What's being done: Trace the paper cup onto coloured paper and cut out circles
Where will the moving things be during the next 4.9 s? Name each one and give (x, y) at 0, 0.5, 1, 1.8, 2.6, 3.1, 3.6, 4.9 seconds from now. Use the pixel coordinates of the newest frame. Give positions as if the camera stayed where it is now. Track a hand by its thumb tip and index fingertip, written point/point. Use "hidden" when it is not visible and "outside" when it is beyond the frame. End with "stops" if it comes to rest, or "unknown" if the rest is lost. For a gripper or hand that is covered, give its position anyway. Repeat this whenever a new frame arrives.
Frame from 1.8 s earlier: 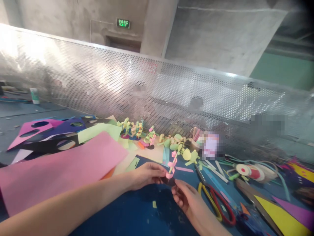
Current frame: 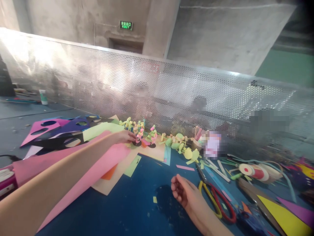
pink paper plant model with black base: hidden hidden (137, 134) (139, 135) (139, 135) (139, 135) (139, 135) (145, 141)
small orange paper piece: (144, 144) (144, 144) (144, 144) (144, 144) (167, 159) (178, 152) hidden (189, 150)
right hand: (176, 174)/(172, 181) (175, 173)/(172, 182) (175, 174)/(172, 183) (174, 174)/(172, 185) (175, 173)/(171, 185) (173, 174)/(169, 187) (172, 175)/(168, 188) (169, 179)/(166, 192)

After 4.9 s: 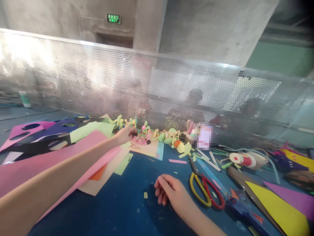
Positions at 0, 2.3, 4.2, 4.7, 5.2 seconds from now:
pink paper plant model with black base: (137, 138) hidden (133, 129) stops
yellow paper sheet: (278, 208) (278, 208) (281, 214) (275, 196) (266, 150)
right hand: (157, 174)/(156, 188) (157, 175)/(156, 188) (280, 199)/(283, 197) (298, 192)/(301, 191) (297, 165)/(294, 162)

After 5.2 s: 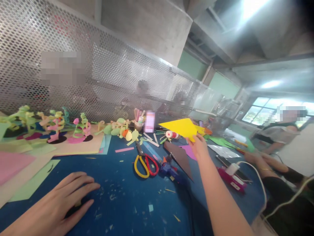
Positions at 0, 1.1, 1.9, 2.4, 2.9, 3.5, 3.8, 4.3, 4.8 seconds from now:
yellow paper sheet: (181, 127) (108, 176) (108, 177) (108, 176) (110, 178) (102, 222) (113, 206) (135, 153) (112, 205)
reddish-brown paper sheet: (180, 157) (180, 157) (183, 157) (199, 127) (174, 128) (86, 195) (79, 196) (76, 177) (74, 163)
right hand: (191, 133)/(191, 131) (168, 140)/(167, 140) (183, 150)/(185, 150) (213, 134)/(212, 133) (184, 132)/(181, 131) (121, 172)/(118, 170) (128, 174)/(123, 164) (149, 145)/(145, 144) (122, 185)/(116, 181)

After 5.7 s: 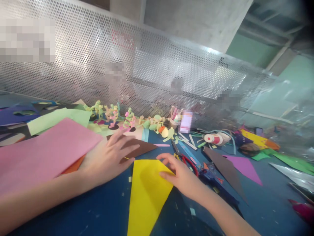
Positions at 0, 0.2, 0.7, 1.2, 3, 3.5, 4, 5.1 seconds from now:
yellow paper sheet: (149, 190) (151, 188) (147, 186) (149, 190) (147, 180) (146, 178) (144, 176) (137, 201)
thin yellow paper strip: (127, 159) (127, 163) (128, 174) (122, 164) hidden hidden hidden hidden
red and white paper cup: (214, 139) (214, 139) (214, 139) (214, 139) (214, 139) (208, 135) (202, 130) (136, 165)
left hand: (132, 155)/(139, 145) (133, 159)/(137, 156) (133, 152)/(134, 156) (127, 145)/(127, 150) (149, 212)/(157, 220) unknown
right hand: (162, 173)/(158, 161) (163, 169)/(158, 158) (162, 168)/(159, 158) (163, 172)/(161, 163) (215, 147)/(217, 143) unknown

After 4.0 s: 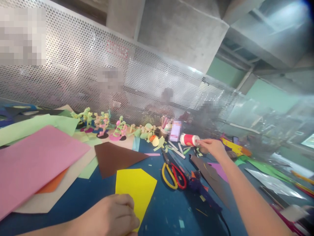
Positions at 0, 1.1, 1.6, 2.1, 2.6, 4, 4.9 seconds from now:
yellow paper sheet: (136, 190) (130, 219) stops
red and white paper cup: (190, 140) (126, 180) (136, 174) (135, 174) (134, 175) stops
white marker pen: (181, 148) (181, 148) (181, 148) (180, 147) (187, 142) (168, 188) (169, 189)
small marker cap: hidden hidden hidden hidden hidden (147, 203) (105, 170)
left hand: (139, 228)/outside (136, 188)/(133, 161) (139, 186)/(139, 159) (138, 186)/(138, 160) (139, 192)/(136, 152) (148, 213)/(148, 225) (111, 153)/(103, 163)
right hand: (199, 141)/(199, 143) (144, 182)/(140, 169) (142, 185)/(139, 176) (176, 153)/(177, 151) (188, 140)/(188, 140) (152, 185)/(162, 187) (162, 190)/(168, 191)

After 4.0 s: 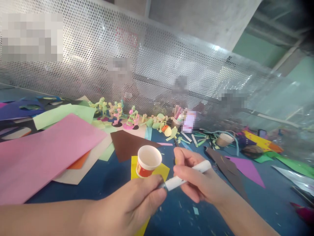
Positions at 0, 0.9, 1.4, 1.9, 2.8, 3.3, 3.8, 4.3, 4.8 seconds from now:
white marker pen: (187, 175) (185, 177) (147, 199) (138, 196) (155, 198) (167, 177) (172, 168) (170, 169) (170, 175)
small marker cap: (162, 187) (120, 154) hidden hidden hidden hidden hidden hidden hidden
left hand: (164, 196)/(163, 206) (125, 139)/(118, 148) (150, 168)/(153, 145) (149, 165)/(152, 151) (149, 166)/(152, 151) (149, 164)/(153, 150) stops
right hand: (168, 171)/(178, 174) (177, 177)/(183, 178) (148, 195)/(149, 204) (142, 190)/(145, 204) (157, 194)/(159, 209) (163, 175)/(170, 182) (166, 162)/(171, 169) (162, 164)/(167, 169) (164, 171)/(170, 177)

